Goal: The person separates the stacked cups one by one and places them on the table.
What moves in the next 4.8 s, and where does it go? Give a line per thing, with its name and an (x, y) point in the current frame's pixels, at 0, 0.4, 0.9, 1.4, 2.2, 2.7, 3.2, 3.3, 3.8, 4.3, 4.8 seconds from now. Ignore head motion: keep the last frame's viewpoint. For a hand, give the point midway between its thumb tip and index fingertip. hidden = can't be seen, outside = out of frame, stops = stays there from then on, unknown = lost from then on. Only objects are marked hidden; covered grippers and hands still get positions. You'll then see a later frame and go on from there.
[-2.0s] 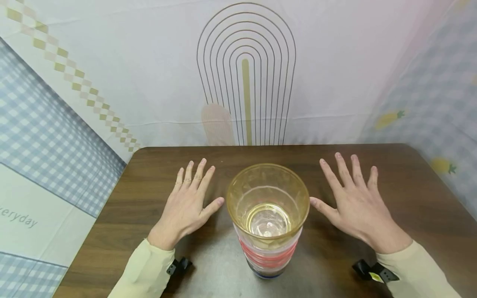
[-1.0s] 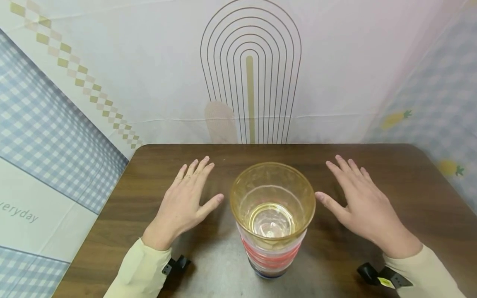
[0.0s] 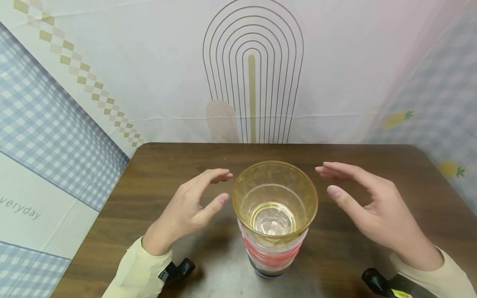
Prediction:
amber translucent cup: (275, 203) (275, 203) (275, 203) (275, 203) (278, 202) (279, 203) (291, 190) (297, 185) (328, 166) (345, 155) (349, 153)
clear lilac faceted cup: (273, 238) (273, 238) (273, 238) (273, 238) (273, 238) (273, 238) (271, 229) (271, 225) (267, 207) (266, 203) (266, 202)
pink translucent cup: (273, 253) (273, 253) (273, 253) (273, 253) (276, 253) (276, 255) (276, 251) (276, 250) (273, 239) (271, 235) (269, 235)
stack of colored cups with blue base: (271, 268) (271, 268) (271, 268) (271, 268) (273, 269) (272, 269) (273, 268) (273, 268) (270, 258) (267, 255) (266, 254)
left hand: (231, 183) (236, 189) (241, 197) (259, 209) (279, 217) (283, 219) (281, 217) (281, 219) (273, 208) (271, 204) (270, 204)
right hand: (326, 177) (324, 177) (324, 180) (316, 187) (291, 200) (286, 201) (300, 187) (305, 184) (337, 163) (354, 151) (355, 145)

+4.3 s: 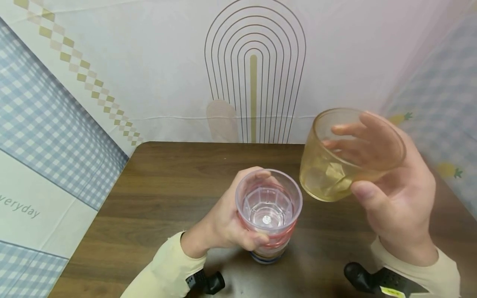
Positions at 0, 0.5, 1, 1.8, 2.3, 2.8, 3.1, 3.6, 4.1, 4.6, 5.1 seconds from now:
right hand: (357, 151) (358, 145) (358, 148) (356, 150) (355, 150) (355, 150) (354, 151) (353, 153) (360, 152) (371, 148) (365, 144)

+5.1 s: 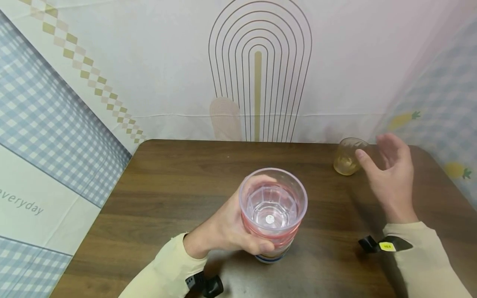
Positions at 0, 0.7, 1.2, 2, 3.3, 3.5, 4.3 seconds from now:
clear lilac faceted cup: (273, 201) (261, 202) (256, 203) stops
pink translucent cup: (274, 235) (263, 236) (259, 238) (257, 238) stops
stack of colored cups with blue base: (271, 256) (264, 255) (262, 255) stops
left hand: (275, 212) (265, 212) (261, 213) stops
right hand: (372, 143) (354, 146) (345, 150) (321, 164) (286, 193) (281, 196) (259, 201)

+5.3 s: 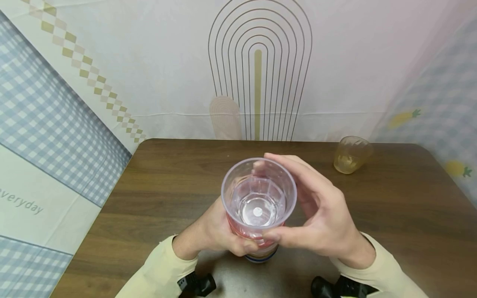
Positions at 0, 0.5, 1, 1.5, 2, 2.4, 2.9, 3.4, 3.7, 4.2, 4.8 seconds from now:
clear lilac faceted cup: (259, 195) (261, 187) (271, 176) (284, 170) (302, 163) (313, 158) (318, 153) (317, 150) (317, 149) (317, 149) (318, 152)
pink translucent cup: (254, 233) (252, 228) (254, 221) (255, 215) stops
right hand: (266, 193) (269, 184) (278, 177) (292, 168) (308, 158) (319, 153) (325, 147) stops

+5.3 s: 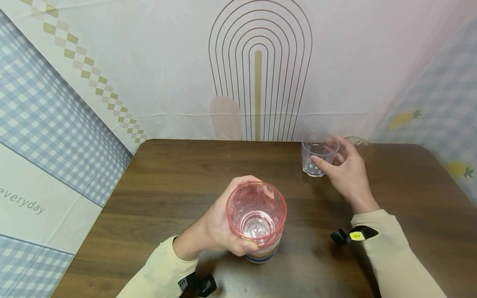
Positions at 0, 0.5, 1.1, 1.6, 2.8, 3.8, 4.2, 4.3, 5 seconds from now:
left hand: (261, 213) (261, 213) (262, 212) (263, 213) (260, 220) (260, 224) stops
right hand: (324, 146) (325, 147) (325, 149) (326, 151) (335, 152) (324, 154) (317, 157) (315, 158) (300, 168)

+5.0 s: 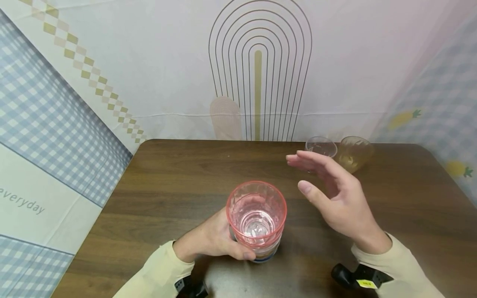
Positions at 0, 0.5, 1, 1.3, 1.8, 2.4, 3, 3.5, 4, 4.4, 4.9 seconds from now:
pink translucent cup: (256, 214) (257, 214) (257, 215) (257, 215) (257, 215) (257, 216) (257, 215) (258, 212) (258, 210) (259, 207) (269, 193)
stack of colored cups with blue base: (262, 253) (262, 253) (262, 254) (262, 254) (263, 255) (260, 255) (261, 256) (261, 254) (261, 254) (260, 253) (256, 236)
right hand: (300, 169) (289, 176) (281, 183) (278, 188) (276, 197) (260, 209) (259, 210) (260, 208) (260, 205) (262, 202) (272, 190)

